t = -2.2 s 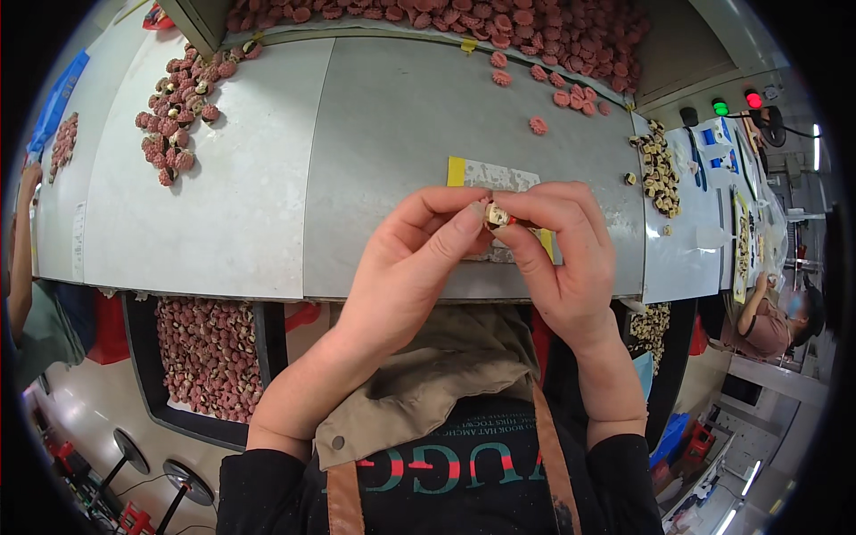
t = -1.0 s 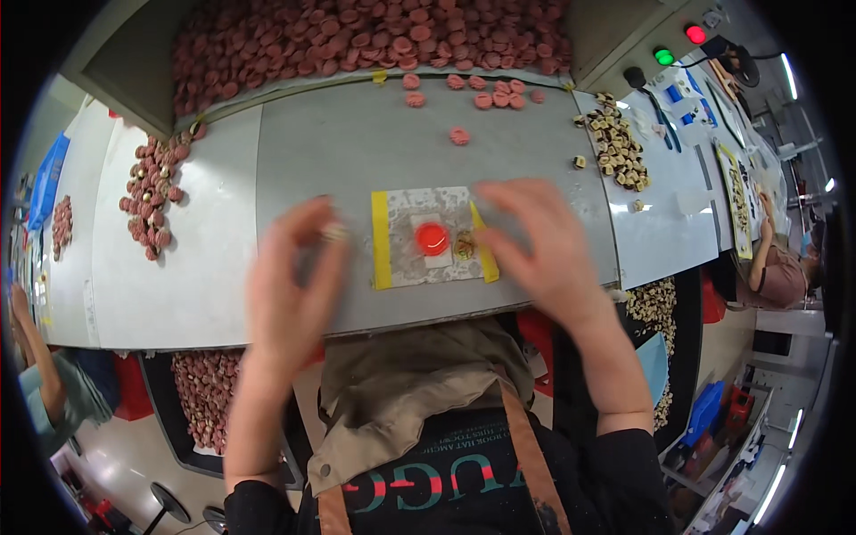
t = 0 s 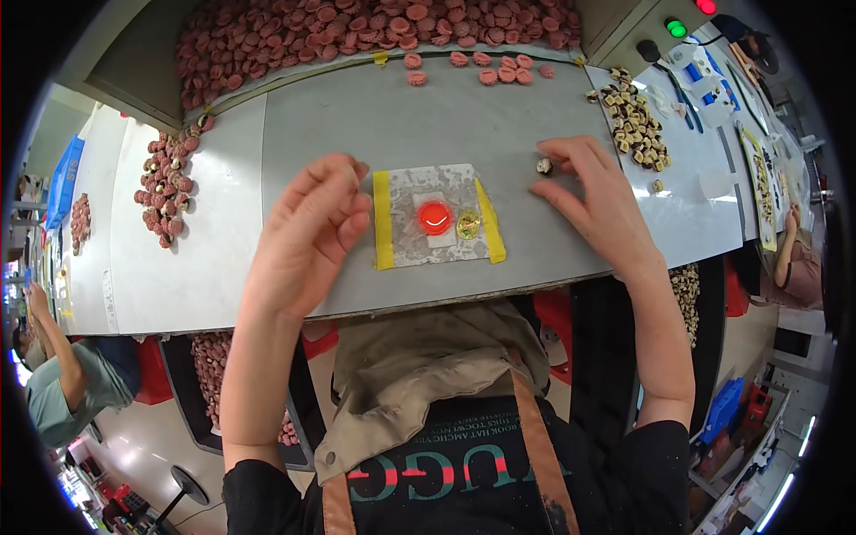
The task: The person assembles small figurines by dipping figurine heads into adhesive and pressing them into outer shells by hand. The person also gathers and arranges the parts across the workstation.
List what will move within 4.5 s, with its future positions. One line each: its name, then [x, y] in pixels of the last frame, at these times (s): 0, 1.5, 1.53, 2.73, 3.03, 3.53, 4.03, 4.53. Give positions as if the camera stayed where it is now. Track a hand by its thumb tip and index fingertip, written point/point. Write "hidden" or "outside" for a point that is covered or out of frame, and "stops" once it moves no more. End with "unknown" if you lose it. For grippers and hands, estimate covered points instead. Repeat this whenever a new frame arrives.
pink outer shell: [360, 171] [421, 227] [421, 226] [429, 244] hidden hidden hidden hidden
cream and black figurine head: [544, 166] [441, 220] [437, 223] [439, 243] [321, 215] hidden hidden hidden
pink outer shell: [416, 79] [416, 79] [416, 79] [416, 79] [416, 79] [364, 114] [310, 160] [372, 233]
cream and black figurine head: [591, 95] [591, 95] [591, 95] [591, 95] [591, 95] [583, 107] [538, 186] [515, 172]
left hand: [323, 168]/[351, 158] [322, 252]/[348, 224] [321, 252]/[348, 225] [381, 274]/[351, 213] [303, 227]/[299, 197] [411, 84]/[415, 63] [284, 163]/[297, 155] [308, 255]/[330, 229]
right hand: [544, 183]/[547, 158] [373, 256]/[365, 231] [369, 258]/[361, 232] [379, 264]/[364, 243] [485, 202]/[484, 166] [585, 105]/[583, 94] [540, 200]/[523, 177] [488, 198]/[477, 167]

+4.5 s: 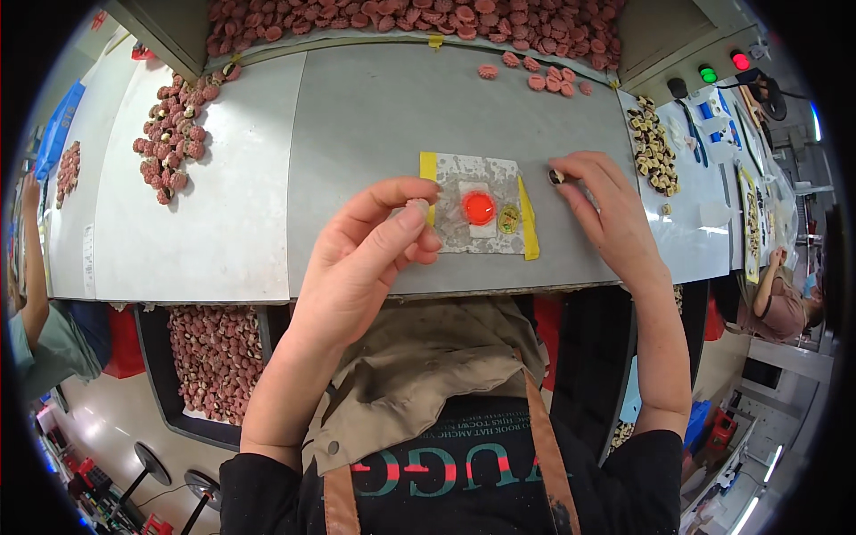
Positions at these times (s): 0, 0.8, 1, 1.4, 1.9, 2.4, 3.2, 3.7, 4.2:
pink outer shell: [419, 209] [416, 206] [421, 204] [428, 208] [434, 212] [437, 214] hidden hidden hidden
cream and black figurine head: [556, 175] [547, 185] [506, 209] [477, 210] [440, 214] [441, 217] [463, 231] hidden hidden
pink outer shell: [488, 71] [488, 71] [488, 71] [488, 71] [488, 71] [488, 71] [488, 71] [488, 71] [433, 108]
left hand: [409, 208]/[429, 187] [359, 215]/[393, 184] [365, 215]/[398, 185] [368, 217]/[399, 183] [371, 216]/[400, 195] [385, 222]/[397, 194] [470, 242]/[446, 177] [442, 61]/[447, 29] [482, 95]/[484, 94]
right hand: [566, 192]/[562, 161] [547, 197]/[538, 180] [508, 215]/[500, 194] [471, 225]/[462, 205] [429, 231]/[420, 201] [413, 236]/[415, 204] [462, 236]/[473, 203] [674, 134]/[677, 121] [657, 130]/[663, 128]

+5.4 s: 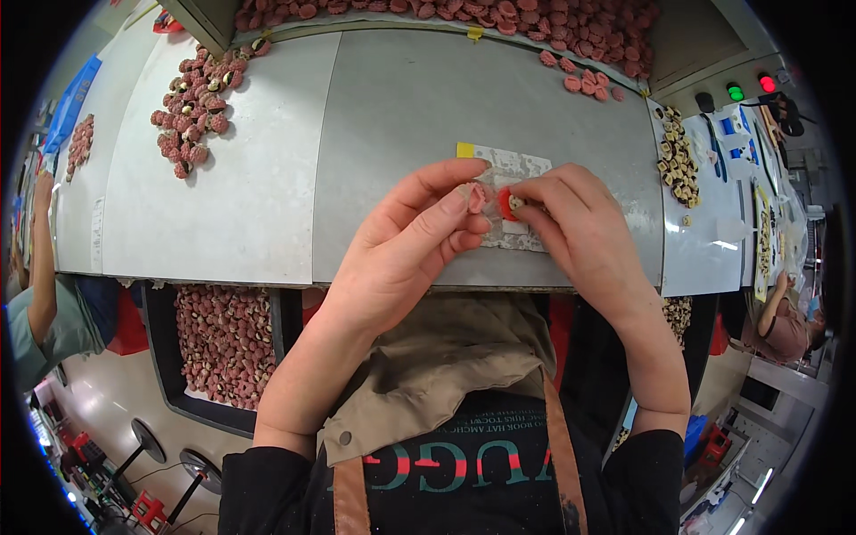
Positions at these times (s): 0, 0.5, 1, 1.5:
pink outer shell: [476, 199] [482, 200] [490, 203] [492, 209]
cream and black figurine head: [516, 202] [518, 201] [496, 202] [495, 208]
left hand: [452, 193]/[478, 167] [457, 198]/[477, 169] [472, 201]/[488, 184] [474, 199]/[487, 188]
right hand: [530, 213]/[527, 194] [530, 214]/[525, 196] [504, 220]/[506, 195] [494, 222]/[502, 193]

